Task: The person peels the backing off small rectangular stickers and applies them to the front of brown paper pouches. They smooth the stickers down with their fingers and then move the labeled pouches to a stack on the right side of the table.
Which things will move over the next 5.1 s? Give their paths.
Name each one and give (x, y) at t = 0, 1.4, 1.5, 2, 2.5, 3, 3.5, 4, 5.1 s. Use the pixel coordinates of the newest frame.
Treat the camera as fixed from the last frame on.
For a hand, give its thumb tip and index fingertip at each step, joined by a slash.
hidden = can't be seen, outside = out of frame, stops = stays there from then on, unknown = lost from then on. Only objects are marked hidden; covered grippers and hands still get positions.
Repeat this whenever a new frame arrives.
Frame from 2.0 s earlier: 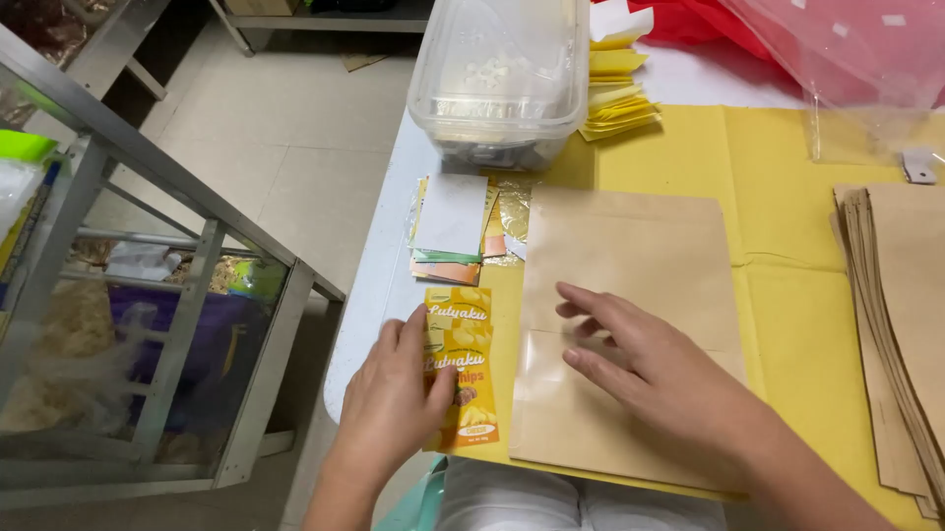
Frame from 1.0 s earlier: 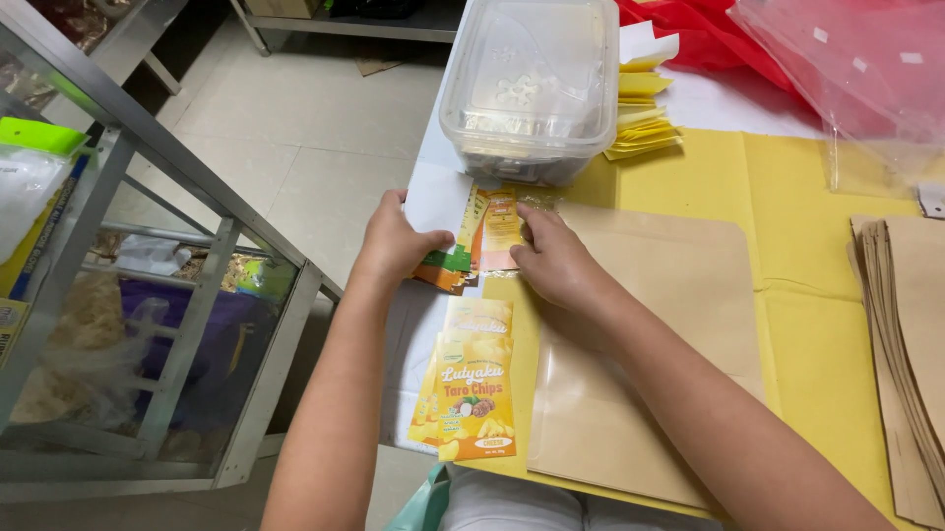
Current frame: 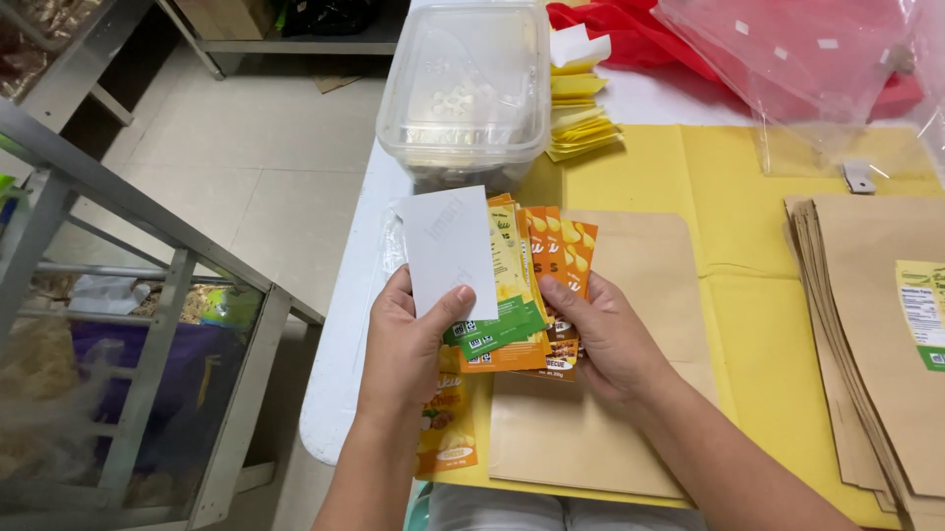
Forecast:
green and yellow stickers with white paper slip: (465, 273) (473, 296) (473, 293) (490, 295) (548, 306) (455, 236) (578, 241) (596, 247) (591, 262)
orange and yellow nutrition stickers: (511, 351) (532, 291) (536, 292) (559, 292) (611, 311) hidden hidden hidden hidden
orange Taro Chips stickers: (564, 273) (593, 265) (592, 262) (602, 256) (619, 246) (583, 277) (592, 326) (587, 340) (578, 344)
left hand: (485, 283)/(462, 267) (481, 320)/(472, 285) (481, 319)/(474, 286) (496, 318)/(476, 281) (546, 331)/(538, 301) (459, 263)/(439, 253) (568, 281)/(579, 271) (587, 303)/(578, 254) (557, 264)/(552, 244)
right hand: (528, 268)/(519, 268) (576, 286)/(551, 268) (577, 284)/(553, 268) (580, 287)/(559, 273) (610, 271)/(602, 246) (581, 277)/(583, 254) (584, 300)/(574, 254) (587, 262)/(570, 264) (579, 269)/(567, 247)

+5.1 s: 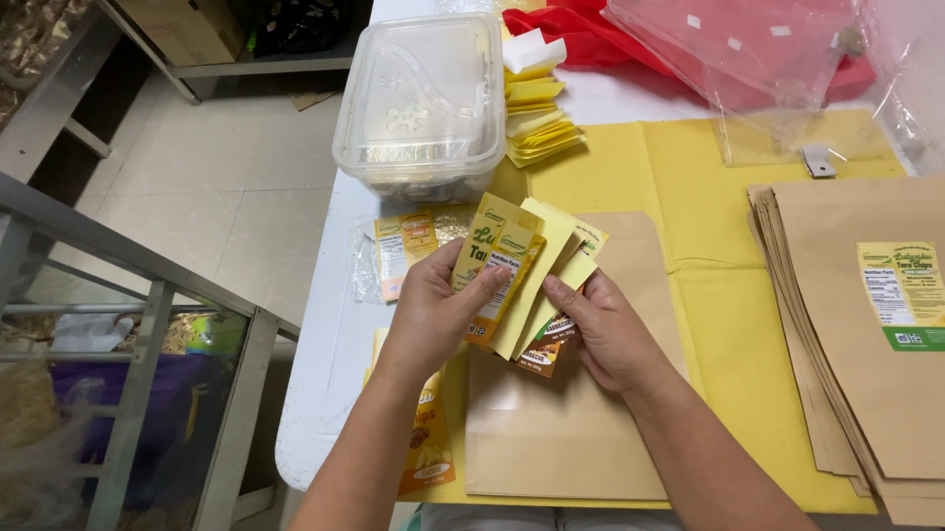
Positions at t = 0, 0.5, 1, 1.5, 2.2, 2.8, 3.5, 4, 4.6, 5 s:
green and yellow stickers with white paper slip: (554, 265) (559, 268) (558, 252) (558, 251) (517, 251) (503, 251) (519, 245) (571, 252) (606, 271) (586, 292)
orange Taro Chips stickers: (548, 348) (539, 351) (560, 331) (566, 329) (590, 297) (611, 262) (578, 266) (526, 220) (540, 226) (551, 231)
small bunch of yellow nutrition stickers: (496, 263) (525, 255) (421, 220) (399, 260) stops
left hand: (517, 270)/(513, 250) (505, 283)/(519, 256) (435, 219)/(410, 200) (383, 247)/(356, 225) (500, 255)/(483, 246) (463, 253)/(456, 240) (496, 263)/(477, 235) (538, 273)/(529, 239) (618, 346)/(579, 265) (519, 262)/(529, 246)
right hand: (541, 273)/(531, 252) (525, 280)/(526, 251) (564, 259)/(580, 233) (564, 253)/(581, 241) (553, 268)/(565, 239) (555, 253)/(576, 237) (544, 277)/(558, 229) (568, 257)/(578, 227) (644, 245)/(596, 221) (598, 258)/(567, 225)

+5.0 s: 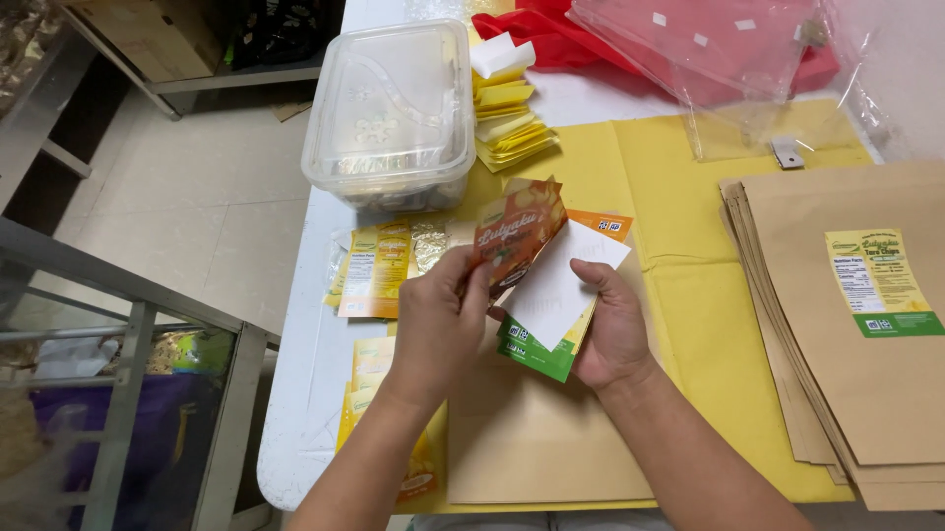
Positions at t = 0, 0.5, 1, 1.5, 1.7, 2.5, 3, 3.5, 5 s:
green and yellow stickers with white paper slip: (558, 295) (547, 298) (548, 302) (553, 305) (552, 304) (542, 328) (525, 301) (499, 282) (447, 283)
orange and yellow nutrition stickers: (602, 227) (589, 234) (591, 234) (591, 228) (590, 227) (571, 239) (564, 237) (567, 231) (563, 269)
orange Taro Chips stickers: (517, 236) (465, 238) (467, 255) (470, 264) (471, 264) (479, 289) (392, 259) (370, 263) (370, 263)
left hand: (489, 268)/(499, 252) (454, 262)/(439, 222) (445, 283)/(435, 224) (445, 289)/(443, 238) (448, 282)/(449, 243) (462, 301)/(466, 268) (356, 255)/(344, 235) (488, 288)/(468, 265) (443, 291)/(430, 277)
right hand: (567, 261)/(537, 228) (558, 276)/(530, 231) (546, 280)/(527, 253) (537, 277)/(528, 257) (524, 282)/(525, 253) (506, 297)/(501, 265) (541, 291)/(513, 246) (531, 293)/(521, 244) (564, 248)/(537, 242)

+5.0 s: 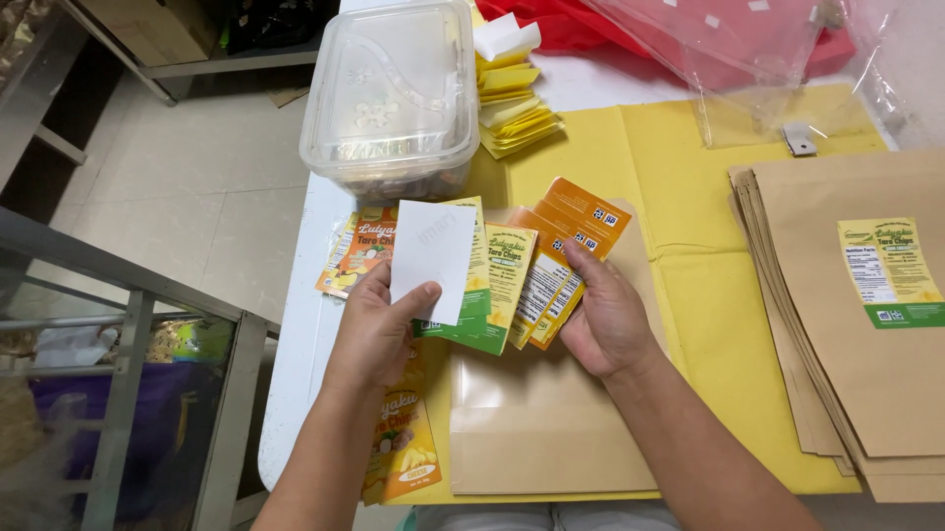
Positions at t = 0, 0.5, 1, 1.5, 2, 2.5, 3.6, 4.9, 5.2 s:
green and yellow stickers with white paper slip: (450, 273) (458, 273) (462, 285) (373, 250) (389, 236) (380, 250) stops
orange and yellow nutrition stickers: (569, 258) (573, 258) (576, 252) (558, 260) (554, 265) (551, 266) (524, 286) (547, 268) (548, 269)
left hand: (446, 281)/(433, 266) (454, 285)/(441, 269) (456, 297)/(446, 278) (366, 271)/(341, 236) (365, 257)/(359, 234) (368, 267)/(339, 228) (493, 326)/(478, 297) (396, 295)/(371, 277) (381, 305)/(369, 282)
right hand: (570, 237)/(542, 230) (542, 249)/(527, 236) (559, 247)/(570, 238) (541, 245)/(564, 227) (537, 250)/(560, 231) (534, 251)/(555, 232) (503, 289)/(521, 259) (539, 270)/(555, 234) (541, 273)/(559, 235)

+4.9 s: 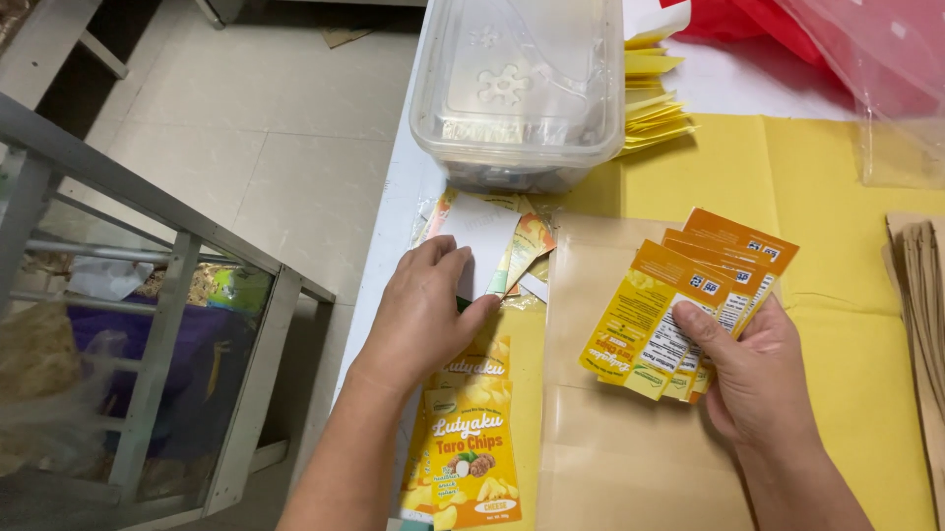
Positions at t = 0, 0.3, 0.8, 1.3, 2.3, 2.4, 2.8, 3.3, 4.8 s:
green and yellow stickers with white paper slip: (480, 245) (479, 244) (485, 239) (468, 214) (458, 202) (456, 200) (450, 201) stops
orange and yellow nutrition stickers: (687, 307) (686, 308) (680, 316) (679, 314) (704, 296) (707, 295) (707, 296) (705, 293) (626, 336)
left hand: (493, 301)/(465, 275) (472, 308)/(462, 281) (475, 294)/(470, 272) (413, 269)/(448, 225) (416, 234)/(417, 246) (415, 236)/(422, 235) (408, 239)/(415, 228) (407, 238)/(413, 235) (404, 244)/(407, 228)
right hand: (681, 310)/(700, 268) (679, 311)/(700, 268) (674, 316)/(688, 270) (674, 313)/(691, 271) (700, 291)/(720, 264) (702, 291)/(718, 265) (701, 290)/(715, 264) (696, 286)/(707, 261) (520, 310)/(526, 258)

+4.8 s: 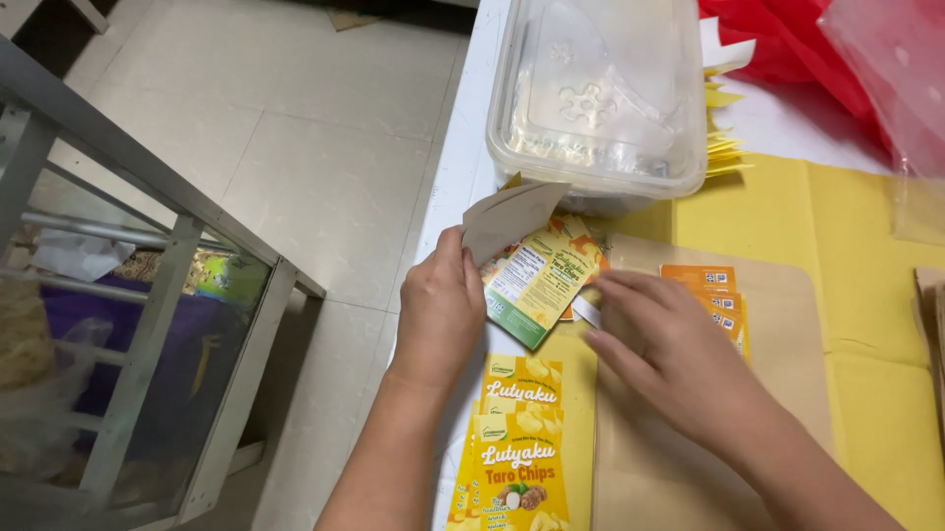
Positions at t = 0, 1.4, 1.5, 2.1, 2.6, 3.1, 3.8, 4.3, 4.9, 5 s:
green and yellow stickers with white paper slip: (512, 217) (503, 219) (502, 219) (503, 219) (503, 218) (546, 259) (531, 275) stops
orange and yellow nutrition stickers: (706, 299) (706, 299) (706, 299) (706, 299) (706, 299) (706, 299) (730, 358) (763, 370) (823, 342) (824, 343)
single green and yellow nutrition sticker: (539, 286) (562, 312) (562, 312) (563, 302) (563, 301) (565, 285) hidden hidden hidden hidden
left hand: (462, 256)/(465, 240) (452, 257)/(460, 245) (451, 257)/(460, 246) (451, 259)/(460, 244) (452, 259)/(462, 246) (500, 292)/(531, 263) (689, 377)/(669, 317) (749, 390)/(681, 312) (767, 333)/(742, 310) (762, 337)/(720, 313)
right hand: (592, 338)/(595, 284) (604, 269)/(600, 255) (603, 270)/(599, 256) (599, 264)/(598, 247) (599, 266)/(598, 249) (588, 253)/(588, 238) (736, 361)/(756, 300) (749, 370)/(763, 288) (807, 360)/(801, 312) (798, 362)/(806, 319)

